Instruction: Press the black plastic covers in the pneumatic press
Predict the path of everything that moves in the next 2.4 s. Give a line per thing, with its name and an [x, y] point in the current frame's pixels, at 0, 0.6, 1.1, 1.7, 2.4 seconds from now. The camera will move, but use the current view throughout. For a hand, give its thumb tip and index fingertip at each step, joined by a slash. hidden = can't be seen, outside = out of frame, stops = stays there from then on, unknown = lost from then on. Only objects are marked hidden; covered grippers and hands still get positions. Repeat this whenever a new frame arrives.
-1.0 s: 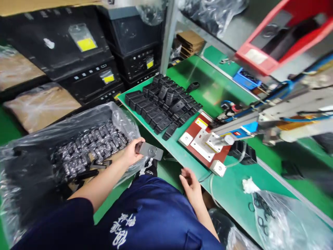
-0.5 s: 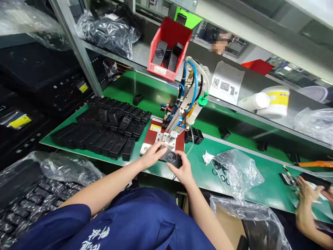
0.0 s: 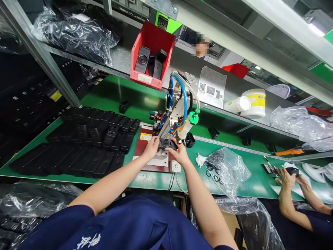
small black ring: hidden hidden [209, 174] [186, 150] [169, 145]
right hand: [166, 148]/[169, 140] [171, 150]/[174, 144] [206, 174]/[208, 175] [187, 152]/[185, 153] [172, 149]/[169, 147]

